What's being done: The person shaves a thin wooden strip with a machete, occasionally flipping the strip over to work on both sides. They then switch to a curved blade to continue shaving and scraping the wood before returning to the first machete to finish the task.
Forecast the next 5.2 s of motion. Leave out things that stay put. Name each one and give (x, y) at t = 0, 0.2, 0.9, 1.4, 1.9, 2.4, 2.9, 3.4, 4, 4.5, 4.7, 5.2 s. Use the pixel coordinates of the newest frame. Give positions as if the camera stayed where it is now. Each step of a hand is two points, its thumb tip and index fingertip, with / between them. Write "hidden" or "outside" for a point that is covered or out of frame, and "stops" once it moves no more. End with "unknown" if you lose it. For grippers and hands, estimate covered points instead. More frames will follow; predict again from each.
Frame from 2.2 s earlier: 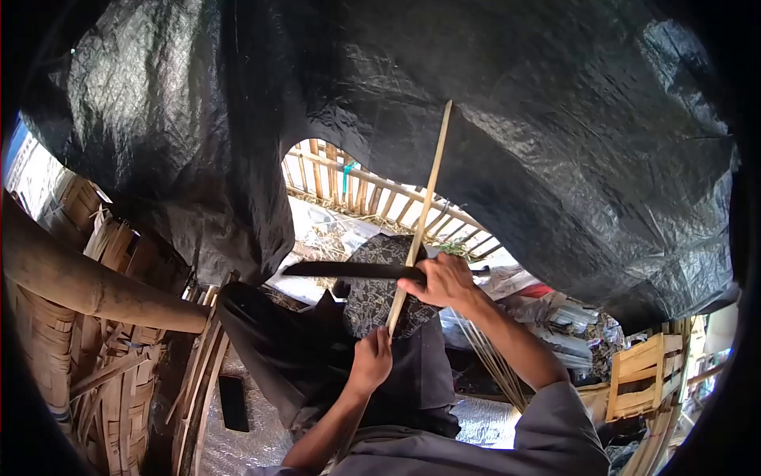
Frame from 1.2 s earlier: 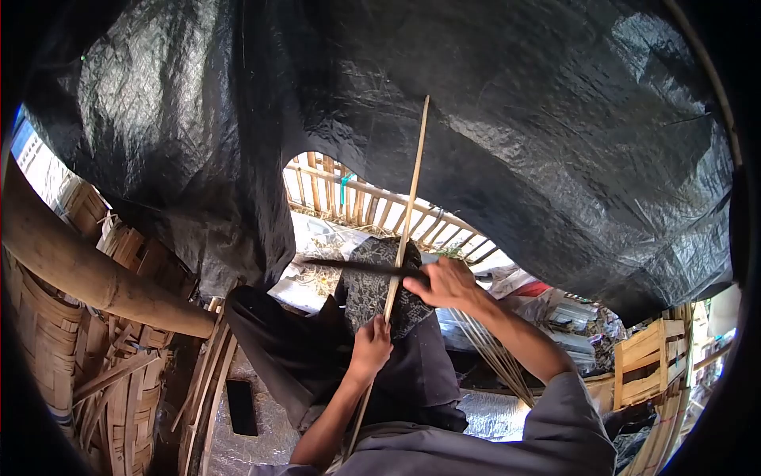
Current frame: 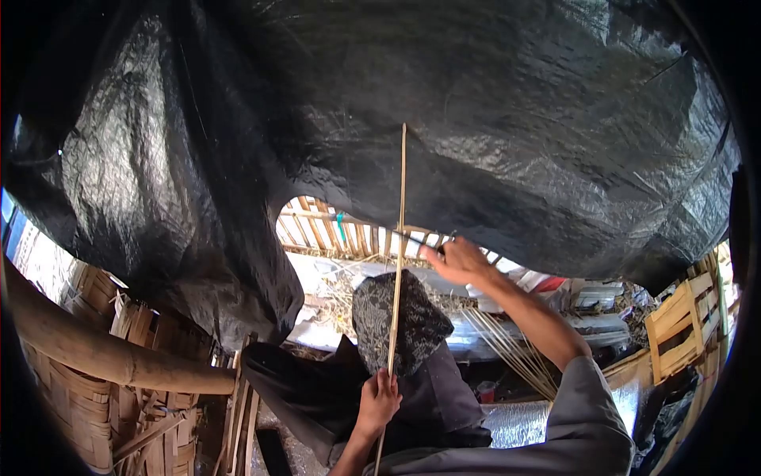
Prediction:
thin bamboo strip: (396, 297) (398, 297) (395, 294) (394, 296) (395, 297) (392, 301) (392, 294) (396, 291) (400, 279) (405, 263) (412, 262) (437, 267)
machete with dark blade and curved metal handle: (419, 243) (393, 293) (398, 294) (384, 311) (396, 283) (397, 258) (391, 268) (393, 318) (408, 291) (449, 216) (453, 286) (494, 321)
left hand: (382, 366)/(395, 385) (384, 370)/(394, 388) (379, 376)/(388, 395) (378, 373)/(389, 392) (382, 382)/(382, 398) (382, 380)/(384, 398) (381, 382)/(382, 396) (383, 383)/(384, 399) (383, 385)/(386, 400) (387, 396)/(383, 392) (385, 386)/(395, 398) (403, 342)/(379, 339)
right hand: (422, 250)/(449, 268) (410, 306)/(447, 292) (410, 307)/(439, 297) (400, 325)/(430, 309) (411, 296)/(445, 289) (408, 278)/(444, 280) (404, 285)/(440, 288) (406, 332)/(434, 303) (423, 303)/(444, 274) (458, 234)/(464, 263) (462, 295)/(467, 322) (499, 343)/(486, 355)

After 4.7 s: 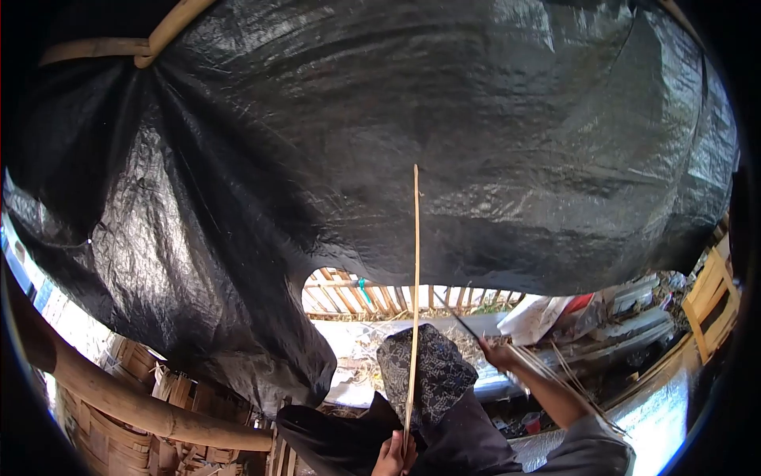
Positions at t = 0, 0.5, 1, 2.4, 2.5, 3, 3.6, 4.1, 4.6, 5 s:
thin bamboo strip: (415, 321) (429, 325) (433, 314) (388, 333) (386, 343) (365, 424) (364, 429) (367, 428) (368, 421) (379, 400)
machete with dark blade and curved metal handle: (470, 332) (517, 357) (474, 329) hidden hidden hidden (535, 390) (513, 344) (521, 315) (518, 328)
left hand: (401, 434)/(412, 443) (406, 394)/(384, 393) (437, 334)/(431, 327) (380, 327)/(376, 325) (362, 338)/(362, 338) (372, 430)/(363, 434) (369, 444)/(360, 431) (372, 443)/(361, 427) (377, 446)/(361, 429) (386, 452)/(364, 432)
right hand: (478, 340)/(490, 363) (523, 377)/(515, 390) (488, 348)/(500, 342) (498, 390)/(500, 398) (484, 400)/(492, 409) (512, 420)/(512, 426) (518, 370)/(513, 368) (530, 325)/(509, 332) (518, 274)/(467, 265) (505, 323)/(502, 313)

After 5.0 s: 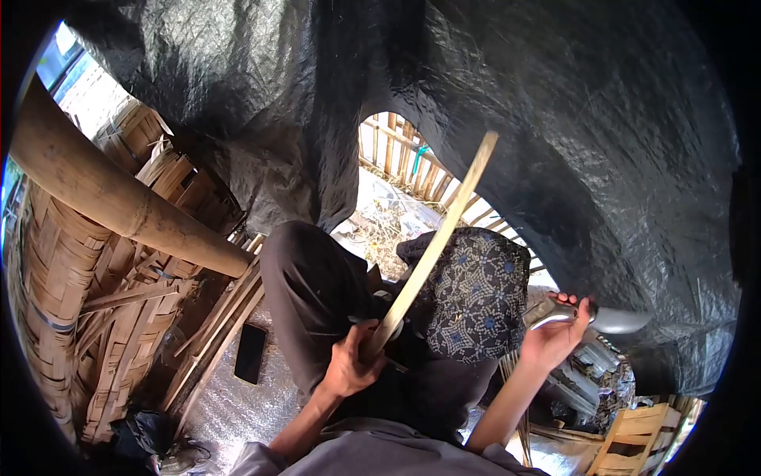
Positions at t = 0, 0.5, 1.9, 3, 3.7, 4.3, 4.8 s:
thin bamboo strip: (410, 292) (402, 213) (430, 178) (438, 175) (436, 176) (446, 182) (447, 186)
machete with dark blade and curved metal handle: (591, 317) (574, 258) (610, 231) (636, 267) (645, 279) (613, 270) (645, 251)
left hand: (380, 354)/(374, 321) (378, 285)/(382, 244) (397, 280)/(403, 248) (404, 287)/(407, 258) (401, 290)/(404, 258) (413, 291)/(415, 264) (410, 296)/(416, 266)
right hand: (587, 304)/(587, 291) (615, 273)/(586, 229) (626, 281)/(595, 303) (636, 293)/(642, 273) (649, 316)/(643, 272) (642, 303)/(630, 262) (652, 306)/(641, 245)

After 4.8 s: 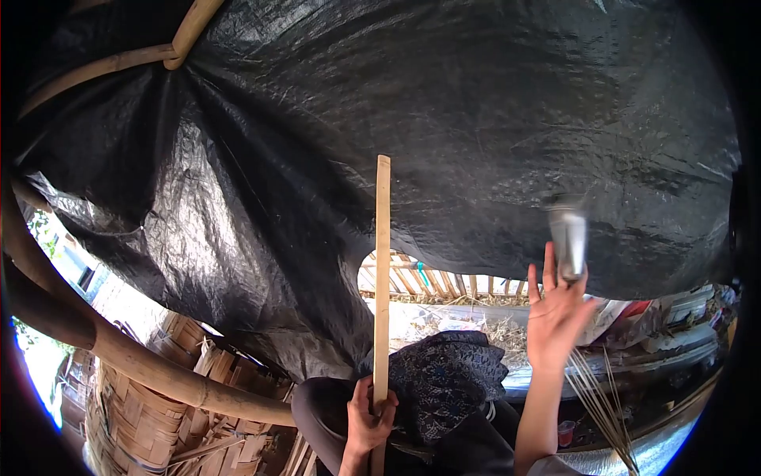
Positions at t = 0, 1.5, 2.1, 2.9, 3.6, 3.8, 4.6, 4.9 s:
thin bamboo strip: (382, 315) (358, 351) (370, 298) (397, 275) (446, 288) (437, 284) (431, 305) (438, 294)
machete with dark blade and curved metal handle: (572, 252) (587, 254) (420, 207) (431, 234) (442, 253) (429, 343) (431, 317) (426, 340)
left hand: (388, 402)/(383, 380) (373, 404)/(363, 386) (377, 380)/(373, 360) (389, 337)/(401, 345) (442, 346)/(444, 339) (430, 354)/(436, 338) (415, 342)/(434, 344) (429, 349)/(438, 357)
right hand: (609, 302)/(574, 244) (715, 302)/(610, 194) (450, 245)/(476, 245) (463, 256)/(463, 237) (449, 270)/(470, 260) (441, 352)/(460, 320) (443, 326)/(474, 313) (438, 354)/(459, 326)

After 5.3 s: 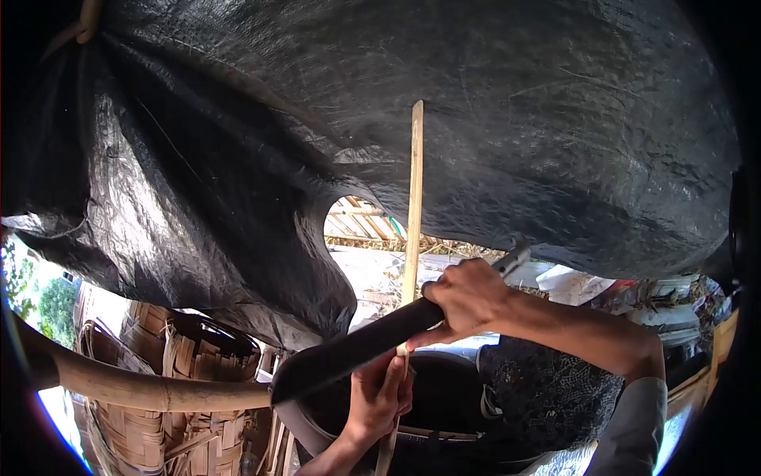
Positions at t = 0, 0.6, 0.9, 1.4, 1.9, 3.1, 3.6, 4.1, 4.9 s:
thin bamboo strip: (409, 288) (401, 291) (408, 295) (412, 287) (411, 286) (403, 287) (403, 288) (384, 297) (385, 316)
machete with dark blade and curved metal handle: (398, 325) (412, 275) (412, 233) (411, 276) (418, 287) (399, 338) (404, 335) (396, 327) (406, 306)
left hand: (399, 356)/(414, 353) (397, 357)/(409, 350) (403, 358)/(414, 366) (405, 360)/(419, 364) (404, 362)/(417, 364) (392, 354)/(404, 364) (395, 356)/(401, 362) (381, 358)/(393, 362) (385, 358)/(393, 365)
right hand: (412, 337)/(445, 298) (425, 301)/(452, 282) (429, 257)/(471, 262) (428, 292)/(467, 268) (434, 300)/(452, 263) (410, 360)/(436, 308) (417, 353)/(437, 300) (408, 344)/(433, 296) (414, 324)/(441, 289)

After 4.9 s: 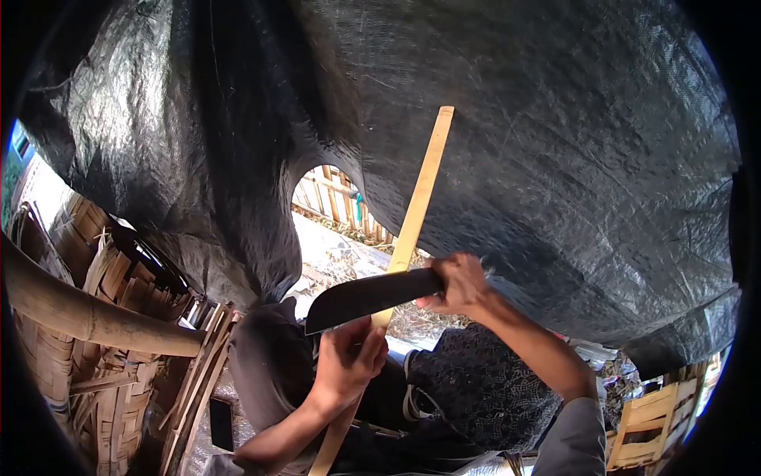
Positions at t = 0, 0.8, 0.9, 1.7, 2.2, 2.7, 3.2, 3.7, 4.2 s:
thin bamboo strip: (391, 292) (405, 292) (405, 292) (408, 294) (413, 285) (418, 280) (419, 279) (430, 278) (420, 278)
machete with dark blade and curved metal handle: (398, 288) (387, 319) (386, 319) (381, 328) (394, 303) (419, 326) (421, 329) (410, 311) (425, 259)
left hand: (383, 333)/(385, 342) (393, 336)/(393, 336) (394, 339)/(395, 335) (386, 337)/(402, 348) (384, 334)/(395, 366) (376, 362)/(392, 369) (380, 351)/(394, 369) (393, 341)/(401, 376) (386, 337)/(394, 373)
right hand: (408, 307)/(432, 282) (402, 335)/(421, 299) (402, 337)/(418, 302) (403, 343)/(421, 307) (416, 323)/(435, 286) (420, 335)/(462, 289) (423, 339)/(467, 291) (426, 326)/(456, 277) (434, 289)/(450, 276)

